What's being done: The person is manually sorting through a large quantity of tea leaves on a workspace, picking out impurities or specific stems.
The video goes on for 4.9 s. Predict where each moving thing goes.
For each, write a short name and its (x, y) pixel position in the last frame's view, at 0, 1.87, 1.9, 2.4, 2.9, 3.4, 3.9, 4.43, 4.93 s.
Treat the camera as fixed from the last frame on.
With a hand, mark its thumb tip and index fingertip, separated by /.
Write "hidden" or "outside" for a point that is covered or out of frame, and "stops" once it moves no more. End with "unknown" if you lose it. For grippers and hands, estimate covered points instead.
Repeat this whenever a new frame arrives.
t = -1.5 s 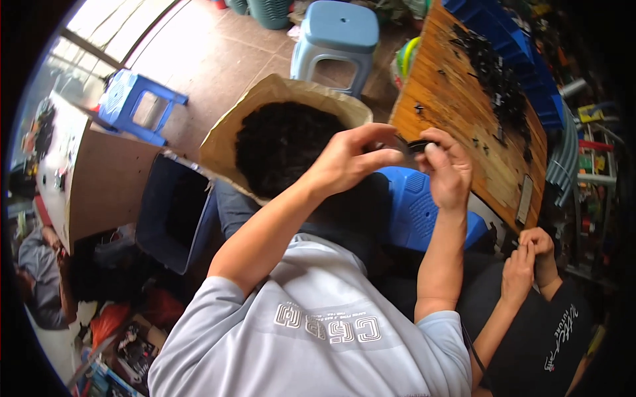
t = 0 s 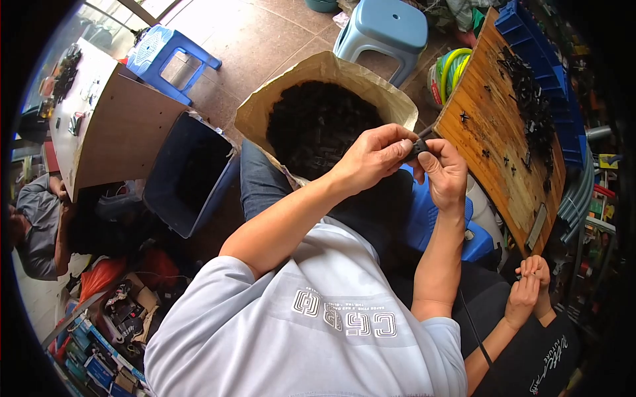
small black plastic clip: hidden (495, 123) (498, 126) (484, 139) (464, 157) (422, 166) (408, 166) (419, 167) (413, 174)
left hand: (414, 149)/(420, 143) (354, 133)/(355, 126) (354, 135)/(355, 127) (360, 145)/(364, 138) (397, 167)/(406, 153) (415, 176)/(417, 163) (410, 176)/(407, 163) (414, 172)/(408, 167) (415, 185)/(417, 173)
right hand: (423, 154)/(418, 146) (490, 123)/(499, 114) (494, 124)/(502, 115) (502, 166)/(505, 158) (480, 160)/(470, 155) (440, 154)/(423, 162) (422, 175)/(420, 163) (423, 177)/(422, 165) (421, 183)/(417, 180)

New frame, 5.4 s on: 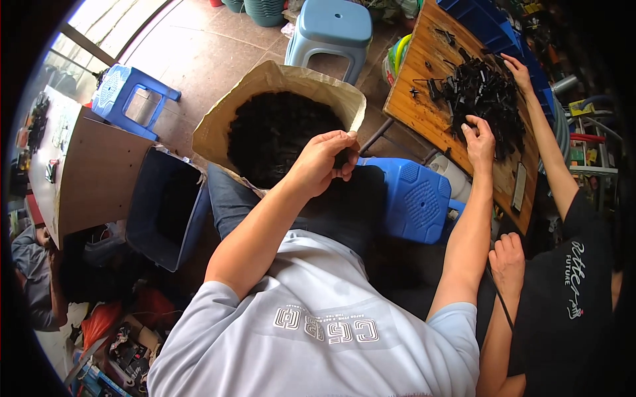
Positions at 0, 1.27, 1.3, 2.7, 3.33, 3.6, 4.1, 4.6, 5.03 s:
small black plastic clip: (469, 126) (377, 152) (377, 153) hidden hidden hidden hidden hidden hidden
small black plastic clip: hidden hidden hidden (386, 143) (358, 143) (360, 145) (361, 144) (352, 141) (348, 142)
left hand: (353, 136)/(356, 147) (377, 157)/(372, 154) (376, 157)/(371, 154) (368, 154)/(368, 126) (363, 156)/(359, 138) (365, 154)/(364, 141) (358, 148)/(355, 145) (345, 138)/(347, 140) (347, 154)/(345, 141)
right hand: (466, 125)/(470, 114) (389, 154)/(386, 145) (389, 154)/(385, 145) (408, 130)/(401, 132) (373, 147)/(366, 132) (375, 149)/(368, 133) (368, 147)/(360, 135) (361, 144)/(354, 136) (356, 149)/(352, 148)

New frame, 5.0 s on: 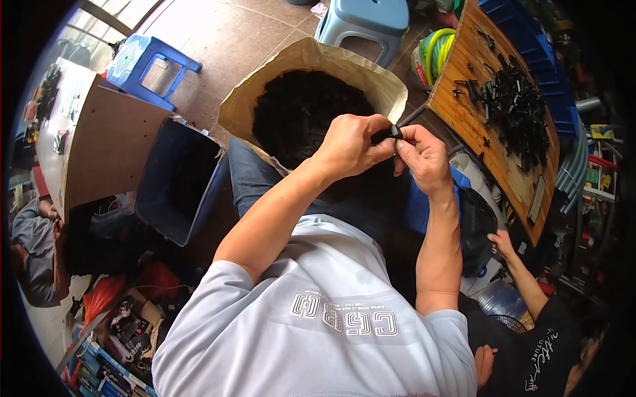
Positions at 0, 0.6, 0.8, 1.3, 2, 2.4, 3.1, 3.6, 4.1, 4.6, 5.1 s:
small black plastic clip: hidden (477, 89) (440, 110) (417, 123) (405, 134) (397, 133) hidden hidden hidden hidden hidden
small black plastic clip: hidden hidden hidden hidden hidden hidden hidden (516, 123) (425, 121) (417, 130) (405, 135)
left hand: (387, 144)/(384, 131) (358, 97)/(361, 105) (401, 122)/(401, 100) (413, 137)/(410, 123) (400, 137)/(398, 137) (394, 143)/(398, 134) (346, 95)/(347, 92) (390, 114)/(393, 107) (426, 134)/(426, 119) (415, 138)/(405, 136) (408, 146)/(408, 136)
right hand: (397, 141)/(392, 139) (482, 97)/(485, 88) (460, 104)/(450, 103) (430, 117)/(423, 117) (414, 137)/(412, 127) (402, 139)/(399, 140) (495, 106)/(504, 90) (523, 112)/(518, 112) (443, 121)/(434, 121) (425, 136)/(419, 125) (416, 141)/(412, 139)

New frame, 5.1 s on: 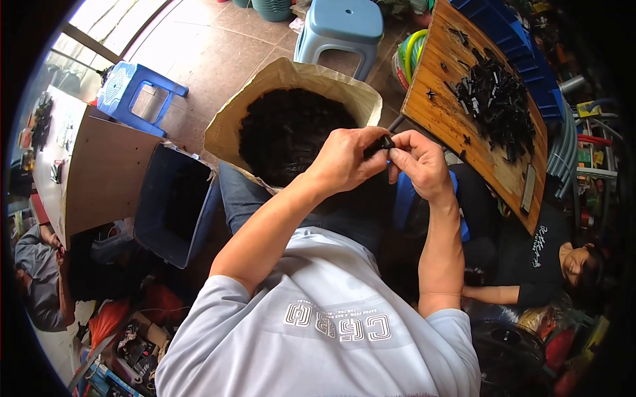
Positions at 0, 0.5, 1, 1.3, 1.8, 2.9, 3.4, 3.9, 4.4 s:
small black plastic clip: (381, 144) (338, 136) hidden hidden hidden hidden hidden hidden hidden
small black plastic clip: hidden hidden (407, 115) (404, 126) (374, 108) (331, 139) hidden hidden hidden
small black plastic clip: hidden hidden hidden hidden hidden (464, 88) (404, 119) (395, 123) (387, 128)
left hand: (384, 154)/(384, 144) (350, 109)/(349, 115) (411, 132)/(409, 110) (406, 129)/(407, 125) (372, 110)/(379, 104) (345, 113)/(349, 116) (400, 130)/(392, 109) (392, 130)/(389, 128) (387, 138)/(388, 130)
right hand: (392, 148)/(389, 147) (466, 108)/(463, 115) (425, 126)/(424, 119) (418, 128)/(414, 119) (395, 142)/(395, 132) (454, 91)/(463, 88) (429, 115)/(415, 106) (403, 127)/(398, 116) (395, 135)/(391, 131)

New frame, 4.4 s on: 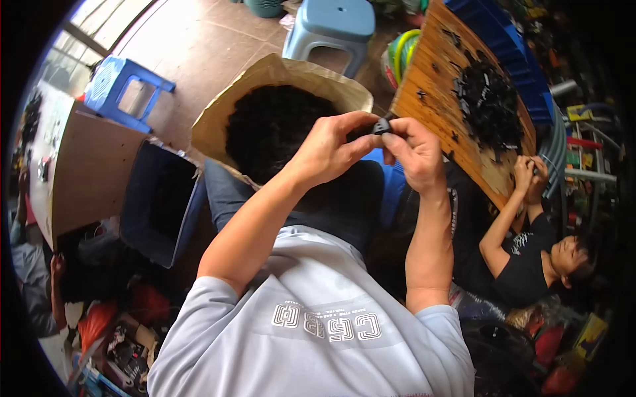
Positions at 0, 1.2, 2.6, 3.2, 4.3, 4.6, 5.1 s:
small black plastic clip: hidden (403, 124) (376, 133) (385, 131) hidden hidden hidden
small black plastic clip: hidden hidden hidden hidden (383, 123) (355, 117) (328, 83)
left hand: (379, 138)/(381, 129) (401, 128)/(401, 116) (384, 134)/(385, 130) (392, 131)/(390, 128) (387, 136)/(385, 121) (352, 123)/(351, 111) (324, 89)/(327, 75)
right hand: (388, 135)/(383, 131) (411, 129)/(408, 128) (396, 137)/(390, 129) (405, 134)/(399, 127) (396, 129)/(393, 119) (367, 121)/(362, 112) (347, 105)/(351, 89)

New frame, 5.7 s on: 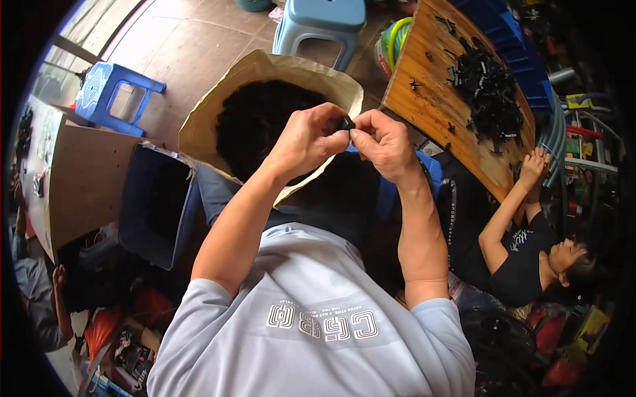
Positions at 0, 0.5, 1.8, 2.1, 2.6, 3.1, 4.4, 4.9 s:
small black plastic clip: (346, 124) (308, 133) hidden hidden hidden hidden hidden hidden
small black plastic clip: hidden hidden (367, 122) (349, 108) (343, 121) hidden hidden hidden
small black plastic clip: hidden hidden hidden hidden hidden (470, 93) (359, 123) hidden
left hand: (345, 136)/(346, 121) (322, 108)/(331, 112) (366, 126)/(366, 118) (342, 108)/(351, 100) (342, 128)/(345, 116) (324, 103)/(329, 111) (362, 131)/(358, 121) (321, 126)/(318, 104)
right hand: (351, 134)/(352, 132) (465, 110)/(466, 113) (386, 125)/(382, 114) (364, 142)/(363, 131) (393, 114)/(394, 110) (466, 95)/(466, 81) (369, 130)/(364, 128) (451, 81)/(457, 83)

